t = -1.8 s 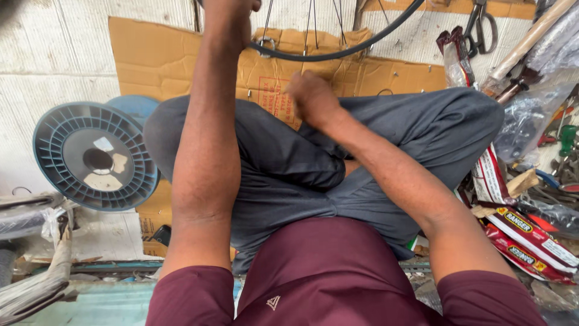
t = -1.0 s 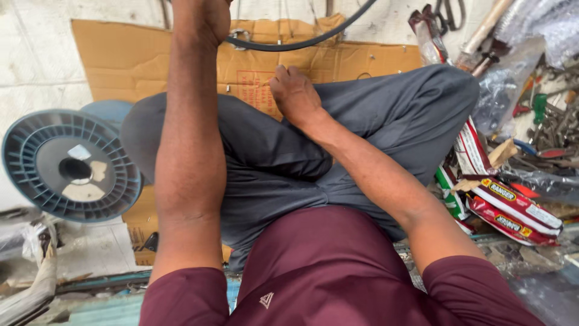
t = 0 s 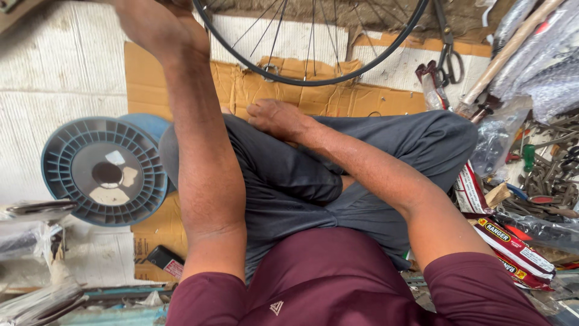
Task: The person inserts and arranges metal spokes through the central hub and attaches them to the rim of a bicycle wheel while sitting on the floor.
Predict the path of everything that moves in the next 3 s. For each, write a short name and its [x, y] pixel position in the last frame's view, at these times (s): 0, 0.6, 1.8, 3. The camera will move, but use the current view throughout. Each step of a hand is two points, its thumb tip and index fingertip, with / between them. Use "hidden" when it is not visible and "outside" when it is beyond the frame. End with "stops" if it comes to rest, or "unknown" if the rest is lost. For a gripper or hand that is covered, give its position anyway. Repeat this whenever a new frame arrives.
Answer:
handful of small metal spoke nipples: hidden [252, 12] outside outside
right hand: [257, 125]/[258, 123] [261, 13]/outside [328, 72]/[325, 70] outside

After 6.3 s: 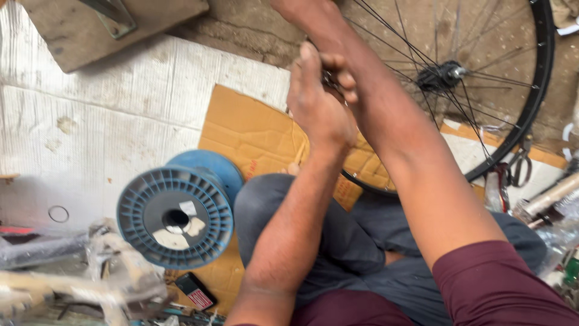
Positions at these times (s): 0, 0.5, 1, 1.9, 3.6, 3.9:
black spoked bicycle wheel: [434, 78] [434, 78] [434, 78] [425, 60] hidden [384, 96]
handful of small metal spoke nipples: [330, 80] [304, 71] [324, 75] [321, 71] [381, 83] [426, 132]
left hand: [300, 50]/[328, 61] [272, 48]/[299, 52] [293, 47]/[321, 54] [292, 44]/[319, 51] [369, 52]/[389, 66] [430, 102]/[433, 118]

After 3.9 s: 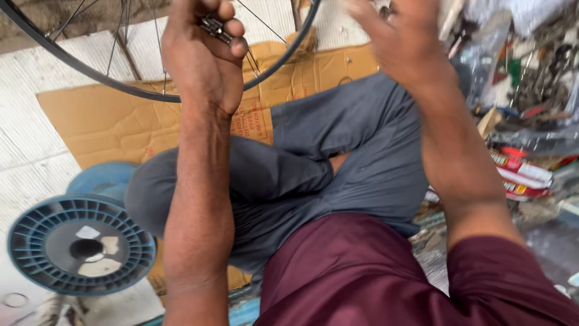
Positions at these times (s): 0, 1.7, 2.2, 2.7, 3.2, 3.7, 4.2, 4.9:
handful of small metal spoke nipples: [214, 28] hidden [231, 6] [228, 7] [234, 5] [225, 29] [308, 54] [319, 56]

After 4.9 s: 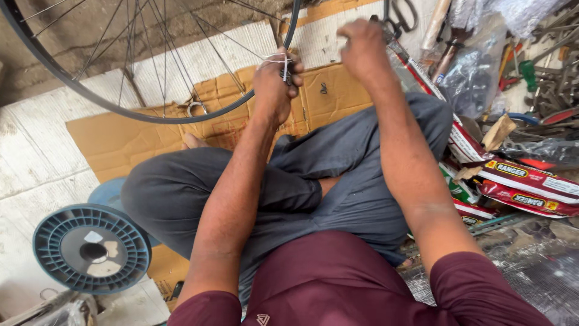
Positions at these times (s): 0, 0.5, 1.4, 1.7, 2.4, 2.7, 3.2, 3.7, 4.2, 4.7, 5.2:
black spoked bicycle wheel: [152, 14] [152, 14] [152, 14] [152, 14] [152, 14] [152, 14] [152, 14] [152, 14] [152, 14] [152, 14] outside
handful of small metal spoke nipples: [289, 76] [262, 62] [292, 74] [270, 63] [263, 71] [271, 103] [277, 103] [282, 104] [288, 104] [287, 73] [263, 76]
piece of white string: [281, 63] [228, 56] [279, 58] [255, 48] [247, 58] [242, 95] [256, 174] [307, 189] [167, 275] [159, 260] [151, 247]
left hand: [279, 48]/[290, 58] [220, 40]/[264, 41] [269, 44]/[297, 57] [245, 34]/[272, 51] [232, 45]/[266, 54] [239, 83]/[268, 84] [254, 153]/[276, 146] [331, 171]/[321, 156] [170, 265]/[157, 256] [190, 220]/[163, 209] [138, 41]/[92, 28]
right hand: [340, 47]/[335, 31] [331, 68]/[326, 65] [327, 54]/[327, 43] [320, 62]/[321, 50] [315, 54]/[316, 49] [294, 101]/[288, 92] [258, 120]/[247, 133] [274, 102]/[256, 113] [284, 79]/[278, 92] [283, 46]/[278, 61] [256, 53]/[256, 64]

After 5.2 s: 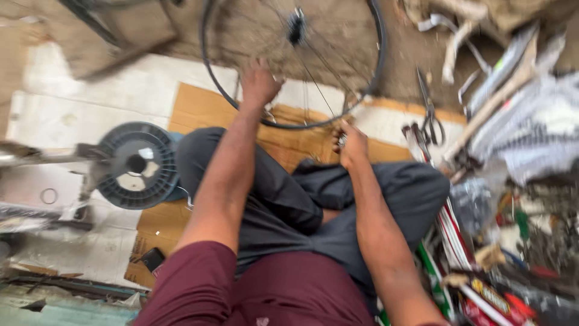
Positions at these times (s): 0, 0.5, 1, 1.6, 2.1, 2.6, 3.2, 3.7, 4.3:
black spoked bicycle wheel: [295, 32] [311, 40] [312, 41] [315, 37] [306, 33] [303, 38] [317, 58] [309, 85] [291, 82]
handful of small metal spoke nipples: [341, 140] [338, 155] [340, 153] [340, 144] [362, 128] [360, 135] [365, 146] [366, 139] hidden
left hand: [283, 83]/[266, 65] [300, 67]/[285, 39] [290, 51]/[286, 32] [284, 52]/[286, 48] [282, 57]/[281, 53] [303, 89]/[302, 92] [316, 112]/[316, 118] [322, 128]/[320, 128] [309, 101]/[307, 101]
right hand: [345, 124]/[341, 131] [338, 139]/[333, 149] [334, 140]/[329, 147] [333, 134]/[331, 140] [366, 118]/[364, 121] [366, 118]/[354, 124] [358, 131]/[356, 133] [365, 130]/[365, 132] [399, 138]/[395, 136]

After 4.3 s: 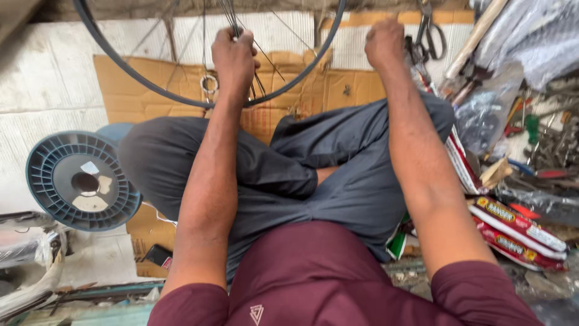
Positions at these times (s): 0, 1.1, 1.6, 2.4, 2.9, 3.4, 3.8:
black spoked bicycle wheel: [213, 14] outside outside outside outside outside outside
left hand: [248, 35]/[245, 33] [236, 17]/[233, 17] [221, 21]/[204, 11] outside outside outside [189, 2]/outside

